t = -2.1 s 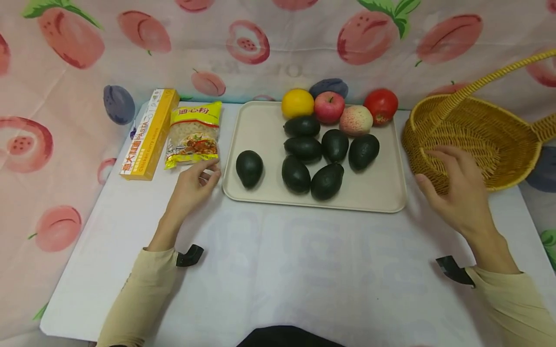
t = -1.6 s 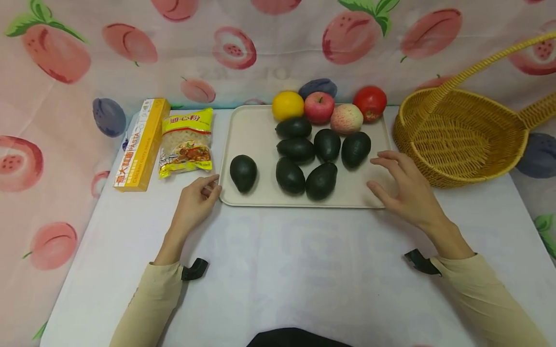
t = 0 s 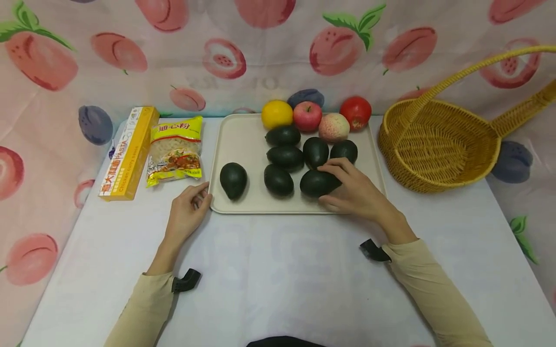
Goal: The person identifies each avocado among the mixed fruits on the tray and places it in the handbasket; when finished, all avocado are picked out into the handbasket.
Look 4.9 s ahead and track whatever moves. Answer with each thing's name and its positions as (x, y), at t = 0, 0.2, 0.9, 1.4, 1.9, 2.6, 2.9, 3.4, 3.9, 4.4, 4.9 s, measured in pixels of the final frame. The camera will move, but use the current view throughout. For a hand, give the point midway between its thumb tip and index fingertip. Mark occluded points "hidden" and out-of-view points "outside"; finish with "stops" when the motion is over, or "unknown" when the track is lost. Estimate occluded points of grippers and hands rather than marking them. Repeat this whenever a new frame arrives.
dark green avocado: (320, 183) (334, 172) (382, 148) (416, 138) (440, 136) (431, 149) (425, 155) (420, 160) (418, 162) stops
right hand: (321, 186) (336, 174) (383, 151) (418, 142) (443, 138) (433, 145) (427, 149) (419, 157) (418, 159) (418, 157) (425, 152)

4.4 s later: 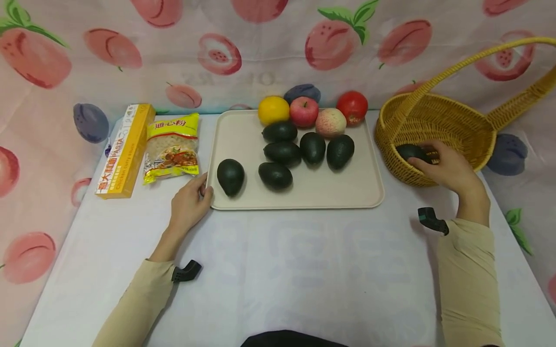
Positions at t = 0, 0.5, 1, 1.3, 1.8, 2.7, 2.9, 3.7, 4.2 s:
dark green avocado: (340, 151) (340, 151) (340, 151) (340, 151) (340, 151) (340, 151) (340, 152) (347, 142) (371, 131)
right hand: (414, 152) (421, 146) (412, 140) (401, 142) (379, 149) (348, 149) (342, 150) (348, 145) (371, 135)

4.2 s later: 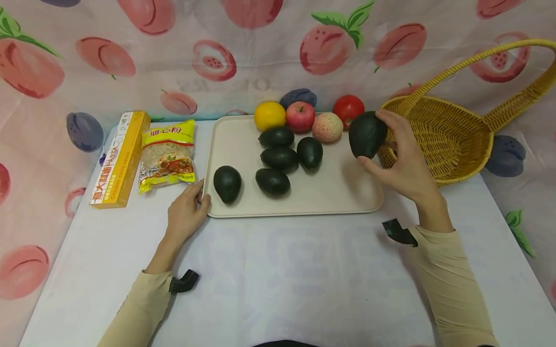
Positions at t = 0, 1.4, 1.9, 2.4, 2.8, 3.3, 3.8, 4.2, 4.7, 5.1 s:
dark green avocado: (367, 135) (423, 125) (410, 131) (401, 130) (398, 131) (398, 132) (392, 132) stops
right hand: (368, 139) (426, 126) (411, 128) (398, 127) (394, 130) (397, 131) (405, 126) (410, 132) (396, 147) (373, 151)

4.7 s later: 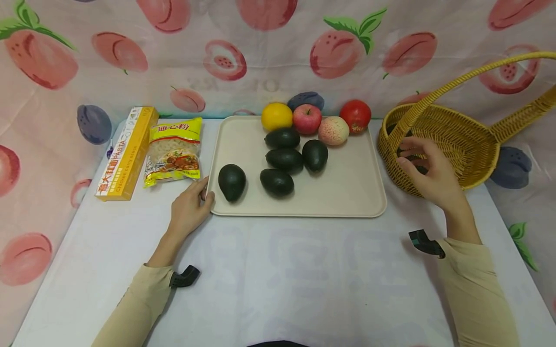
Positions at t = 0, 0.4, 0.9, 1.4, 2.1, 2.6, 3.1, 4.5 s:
dark green avocado: (315, 156) (315, 156) (315, 156) (315, 156) (314, 157) (315, 160) (327, 151) (394, 139)
right hand: (402, 152) (380, 156) (358, 157) (335, 157) (316, 159) (317, 160) (330, 152) (403, 145)

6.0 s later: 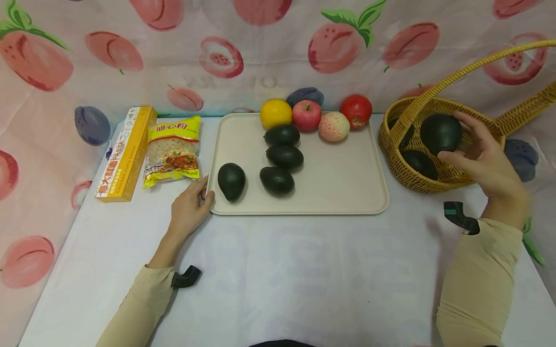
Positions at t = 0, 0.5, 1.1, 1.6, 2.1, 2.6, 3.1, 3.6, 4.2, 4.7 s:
dark green avocado: (441, 135) (439, 133) (433, 136) (429, 140) (427, 139) (426, 141) stops
right hand: (447, 136) (441, 135) (434, 131) (430, 134) (428, 131) (428, 131) (438, 125) (448, 118) (418, 124) (377, 132)

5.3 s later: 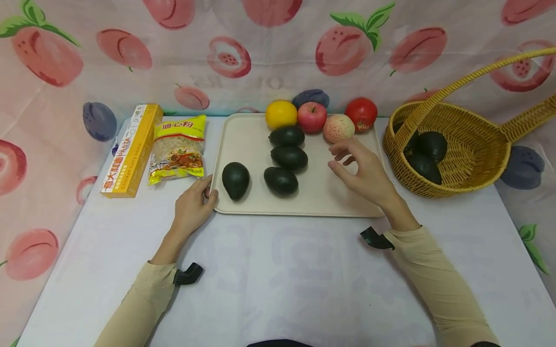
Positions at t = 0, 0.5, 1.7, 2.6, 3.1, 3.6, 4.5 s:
dark green avocado: (281, 180) (281, 180) (284, 185) (327, 153) (359, 139) (403, 126) (468, 122)
right hand: (331, 159) (300, 173) (285, 187) (329, 155) (364, 141) (410, 127) (480, 122)

